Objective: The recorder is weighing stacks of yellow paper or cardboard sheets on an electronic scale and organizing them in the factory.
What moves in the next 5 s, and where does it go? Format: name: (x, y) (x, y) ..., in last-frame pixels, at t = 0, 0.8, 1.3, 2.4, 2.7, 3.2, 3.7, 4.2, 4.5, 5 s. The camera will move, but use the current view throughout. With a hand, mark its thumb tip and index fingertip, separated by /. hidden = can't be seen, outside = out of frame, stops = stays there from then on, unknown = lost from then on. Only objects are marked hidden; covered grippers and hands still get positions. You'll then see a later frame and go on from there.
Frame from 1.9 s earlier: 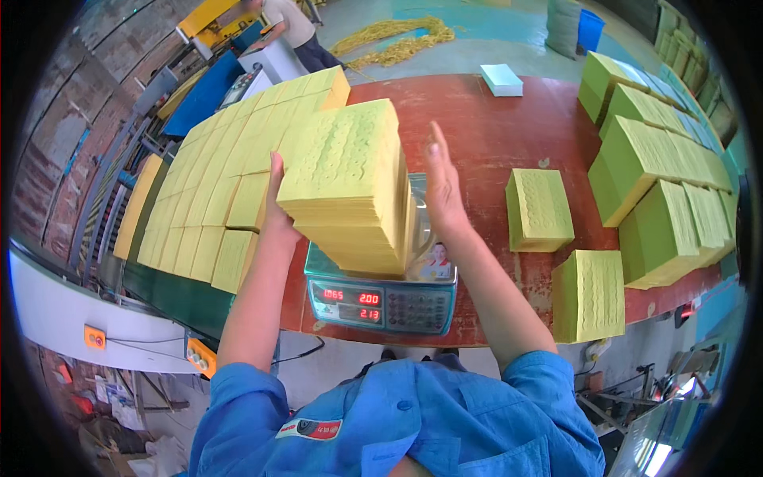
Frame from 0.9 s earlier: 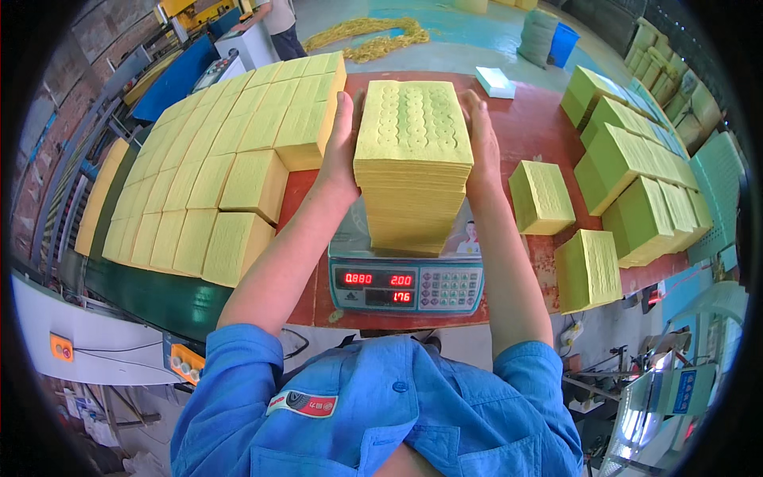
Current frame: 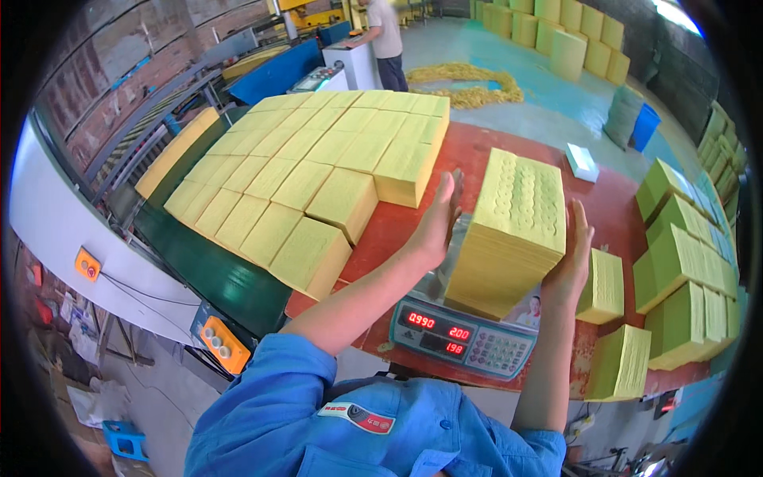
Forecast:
thin sheaf of yellow sheets: hidden hidden hidden hidden hidden hidden hidden (544, 194) (575, 209) (613, 341)
left hand: (443, 173)/(460, 175) (481, 385)/(515, 369) (484, 369)/(498, 381) (499, 424)/(504, 443) (525, 476)/outside (525, 441)/(531, 435) (515, 230)/(520, 208) (511, 216)/(512, 208) (545, 235)/(549, 234) (593, 343)/(589, 327)
right hand: (595, 227)/(577, 202) (577, 414)/(609, 319) (447, 441)/(444, 374) (493, 469)/(496, 431) outside outside (525, 428)/(521, 413) (522, 402)/(520, 393) (568, 386)/(551, 357) (618, 361)/(618, 338)

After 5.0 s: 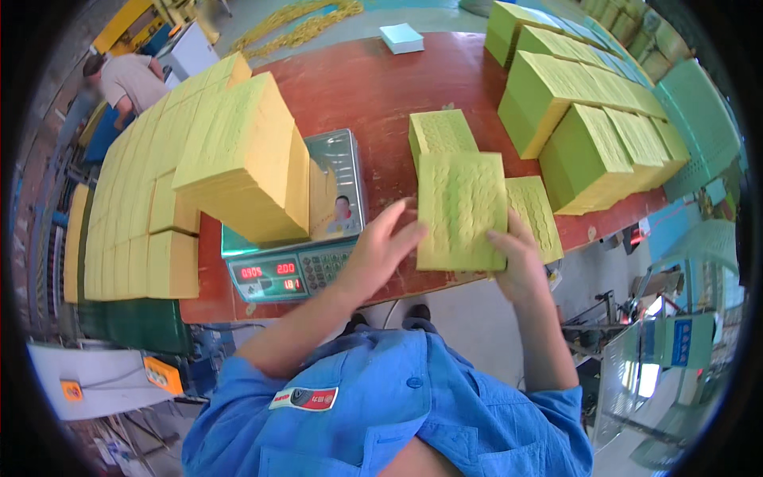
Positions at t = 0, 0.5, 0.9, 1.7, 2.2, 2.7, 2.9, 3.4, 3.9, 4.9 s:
thin sheaf of yellow sheets: (461, 211) (445, 131) (442, 140) (445, 138) (516, 160) (522, 212) (519, 215) stops
left hand: (420, 226)/(416, 208) (425, 137)/(424, 146) (420, 148)/(418, 159) (422, 147)/(417, 157) (490, 170)/(486, 184) (498, 221)/(493, 233) (496, 226)/(490, 237) (496, 231)/(491, 241) (499, 218)/(494, 233) (516, 174)/(512, 148)
right hand: (485, 233)/(478, 203) (470, 135)/(469, 133) (469, 145)/(470, 142) (474, 145)/(478, 146) (545, 166)/(545, 166) (546, 214)/(545, 213) (545, 219)/(545, 216) (544, 222)/(545, 217) (550, 224)/(548, 210) (562, 227)/(562, 220)

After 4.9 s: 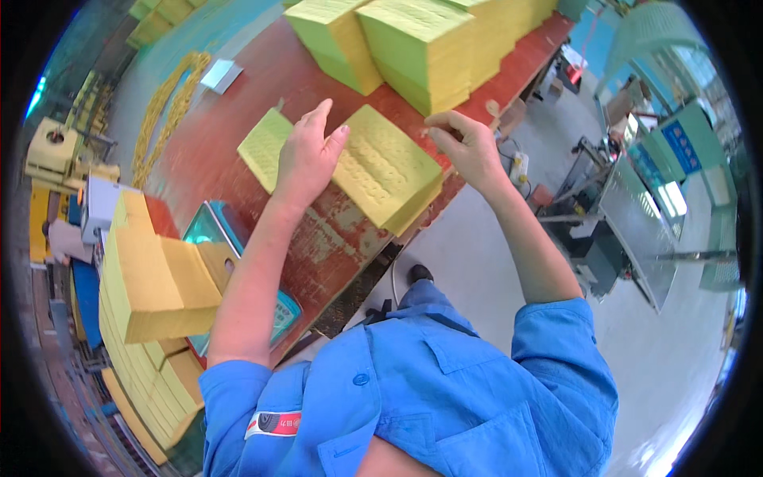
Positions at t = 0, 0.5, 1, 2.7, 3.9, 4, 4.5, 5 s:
tall yellow paper stack: (161, 284) (161, 284) (161, 284) (161, 284) (163, 304) (164, 318) (173, 307) (161, 109)
left hand: (340, 129)/(325, 106) (354, 135)/(343, 125) (354, 180)/(360, 176) (144, 384)/(152, 367) (129, 310)/(149, 295) (136, 319)/(156, 303) (139, 317)/(160, 300) (129, 149)/(151, 129)
right hand: (435, 137)/(434, 129) (420, 211)/(418, 212) (445, 154)/(424, 140) (313, 285)/(299, 278) (191, 265)/(193, 247) (217, 282)/(216, 261) (235, 303)/(235, 307) (233, 78)/(232, 95)

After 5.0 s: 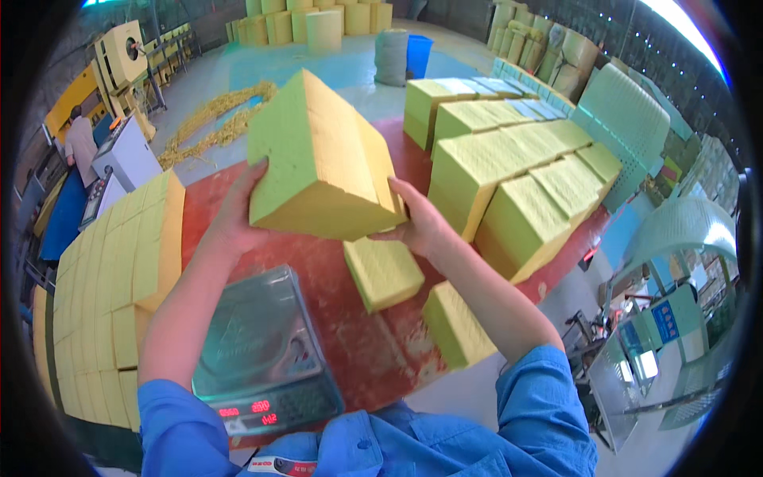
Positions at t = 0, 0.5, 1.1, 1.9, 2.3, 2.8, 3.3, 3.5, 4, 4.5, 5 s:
tall yellow paper stack: (324, 161) (356, 164) (389, 162) (393, 142) (399, 118) (404, 119) (394, 123) stops
teal electronic scale: (260, 352) (260, 352) (260, 352) (260, 352) (260, 352) (260, 352) (260, 352) (260, 352) (260, 352) (266, 354) (305, 331)
left hand: (258, 165)/(284, 163) (325, 152)/(342, 160) (374, 138)/(368, 158) (391, 127)/(386, 144) (397, 102)/(394, 120) (397, 94)/(390, 115) (237, 143)/(229, 147) (126, 245)/(124, 252) (156, 330)/(158, 324) (207, 363)/(211, 348) (201, 316)/(200, 309)
right hand: (393, 181)/(372, 189) (396, 176)/(384, 185) (444, 242)/(439, 221) (458, 353)/(460, 318) (468, 344)/(464, 312) (469, 349)/(465, 321) (472, 335)/(466, 308) (480, 331)/(470, 306) (259, 435)/(238, 417) (345, 358)/(345, 342) (399, 331)/(394, 320)

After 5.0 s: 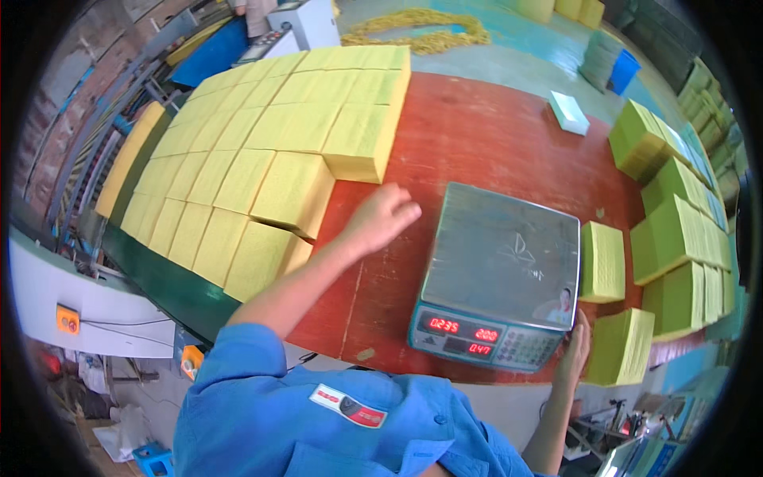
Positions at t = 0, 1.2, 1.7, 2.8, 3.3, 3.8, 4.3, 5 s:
plain yellow paper stack: (359, 143) (353, 279) (326, 351) (537, 235) (545, 249) (524, 233) (523, 234) (523, 268)
left hand: (411, 209)/(405, 200) (366, 268)/(349, 232) (317, 349)/(303, 318) (496, 251)/(518, 243) (555, 343)/(576, 307) (525, 307)/(556, 280) (529, 293)/(554, 262) (608, 353)/(601, 337)
right hand: (580, 323)/(575, 309) (560, 366)/(554, 356) (351, 396)/(336, 371) (556, 275)/(564, 226) (560, 179)/(559, 159) (542, 178)/(533, 190) (536, 169)/(529, 170) (632, 319)/(625, 319)

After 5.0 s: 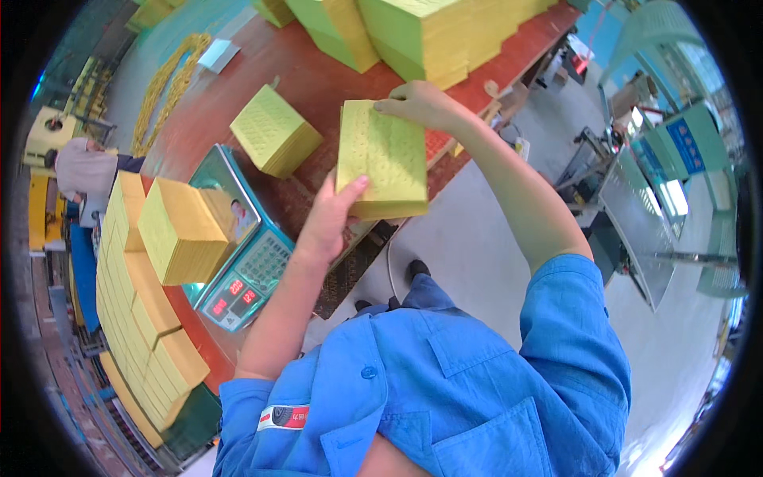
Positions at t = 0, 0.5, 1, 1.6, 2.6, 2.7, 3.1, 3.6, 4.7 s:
embossed yellow paper stack: (383, 159) (382, 189) (384, 198) (400, 201) (137, 210) (140, 209) (144, 207) (159, 187) (175, 199)
left hand: (360, 179)/(357, 167) (375, 269)/(383, 257) (347, 248)/(378, 226) (373, 243)/(351, 221) (96, 244)/(125, 217) (97, 246)/(127, 218) (103, 251)/(127, 221) (133, 226)/(149, 203) (154, 346)/(169, 327)
right hand: (377, 111)/(393, 113) (429, 173)/(437, 146) (439, 134)/(424, 138) (447, 189)/(436, 190) (150, 180)/(158, 192) (154, 181)/(161, 192) (157, 183)/(163, 189) (179, 146)/(188, 141) (382, 157)/(374, 155)

